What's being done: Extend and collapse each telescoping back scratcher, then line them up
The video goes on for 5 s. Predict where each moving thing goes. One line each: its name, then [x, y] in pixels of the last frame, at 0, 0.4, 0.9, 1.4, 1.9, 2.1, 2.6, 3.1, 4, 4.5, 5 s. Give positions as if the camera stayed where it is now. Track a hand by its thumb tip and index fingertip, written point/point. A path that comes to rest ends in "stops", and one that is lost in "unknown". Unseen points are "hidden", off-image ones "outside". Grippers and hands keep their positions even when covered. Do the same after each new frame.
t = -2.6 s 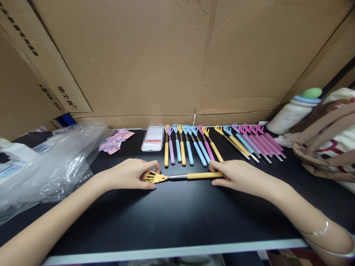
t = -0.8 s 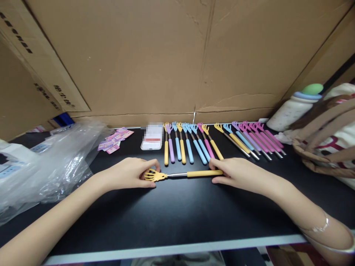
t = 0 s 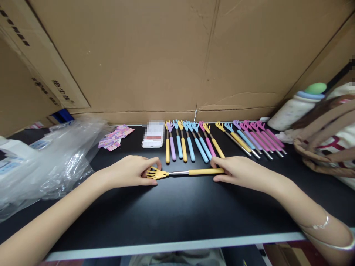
yellow telescoping back scratcher: [186, 173] [186, 173] [186, 173] [186, 174] [180, 177] [180, 181] [179, 179] [183, 175] [190, 179] [188, 160] [189, 167]
left hand: [157, 181]/[158, 171] [158, 180]/[159, 171] [157, 180]/[159, 171] [157, 174]/[157, 170] [163, 176]/[164, 174] [168, 178]/[168, 178] [172, 177]/[169, 175] [170, 174]/[164, 174] [175, 180]/[166, 179] [154, 161]/[144, 164] [158, 167]/[153, 168]
right hand: [214, 178]/[218, 173] [214, 178]/[218, 173] [215, 178]/[219, 173] [215, 175]/[221, 175] [207, 179]/[203, 177] [203, 182]/[198, 180] [204, 180]/[183, 178] [207, 177]/[188, 176] [200, 180]/[195, 177] [217, 160]/[213, 157] [211, 169]/[208, 169]

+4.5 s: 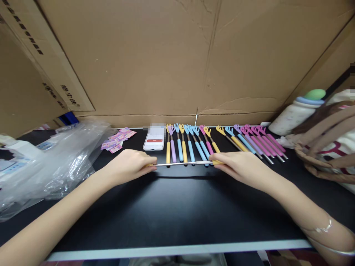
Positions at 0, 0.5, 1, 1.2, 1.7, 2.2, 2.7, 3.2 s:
yellow telescoping back scratcher: [189, 163] [189, 170] [188, 168] [187, 166] [188, 165] [191, 179] [191, 180] [191, 160]
left hand: [154, 164]/[145, 167] [159, 170]/[153, 170] [154, 166]/[156, 166] [150, 165]/[152, 166] [153, 164]/[151, 166] [173, 180]/[173, 177] [176, 179]/[167, 181] [156, 161]/[150, 165]
right hand: [217, 163]/[213, 161] [211, 173]/[208, 172] [213, 171]/[206, 168] [216, 169]/[210, 168] [214, 169]/[211, 168] [200, 181]/[194, 179] [199, 180]/[196, 178] [218, 160]/[215, 159]

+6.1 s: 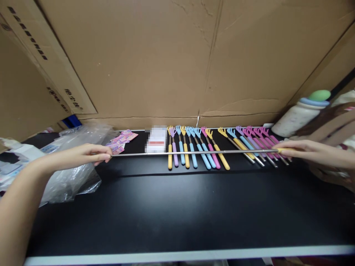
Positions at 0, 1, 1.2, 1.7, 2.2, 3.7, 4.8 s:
yellow telescoping back scratcher: [197, 152] [193, 143] [194, 136] [191, 133] [190, 134] [192, 150] [192, 159]
left hand: [110, 158]/[105, 165] [96, 146]/[95, 137] [88, 137]/[84, 128] [87, 126]/[84, 127] [84, 122]/[79, 125] [128, 151]/[129, 143] [148, 161]/[144, 158]
right hand: [280, 154]/[273, 151] [300, 149]/[303, 140] [312, 138]/[322, 132] [295, 132]/[302, 132] [300, 133]/[307, 133] [261, 149]/[255, 151] [240, 162]/[233, 165]

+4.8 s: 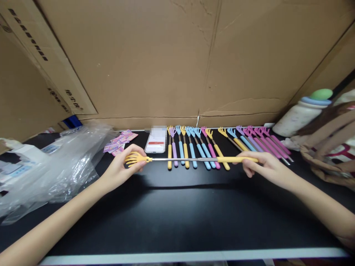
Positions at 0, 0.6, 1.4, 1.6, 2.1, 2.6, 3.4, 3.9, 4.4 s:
yellow telescoping back scratcher: [192, 159] [189, 166] [188, 157] [188, 160] [191, 162] [189, 175] [189, 177] stops
left hand: [147, 162]/[143, 158] [163, 167]/[160, 165] [165, 159]/[163, 155] [165, 163]/[162, 159] [161, 170]/[161, 161] [160, 184]/[160, 172] [158, 186]/[162, 175] [158, 186]/[164, 173] [161, 186]/[160, 175]
right hand: [240, 162]/[233, 165] [216, 167]/[215, 174] [214, 160]/[213, 160] [214, 162]/[213, 160] [217, 164]/[218, 160] [211, 177]/[214, 175] [212, 179]/[214, 176] stops

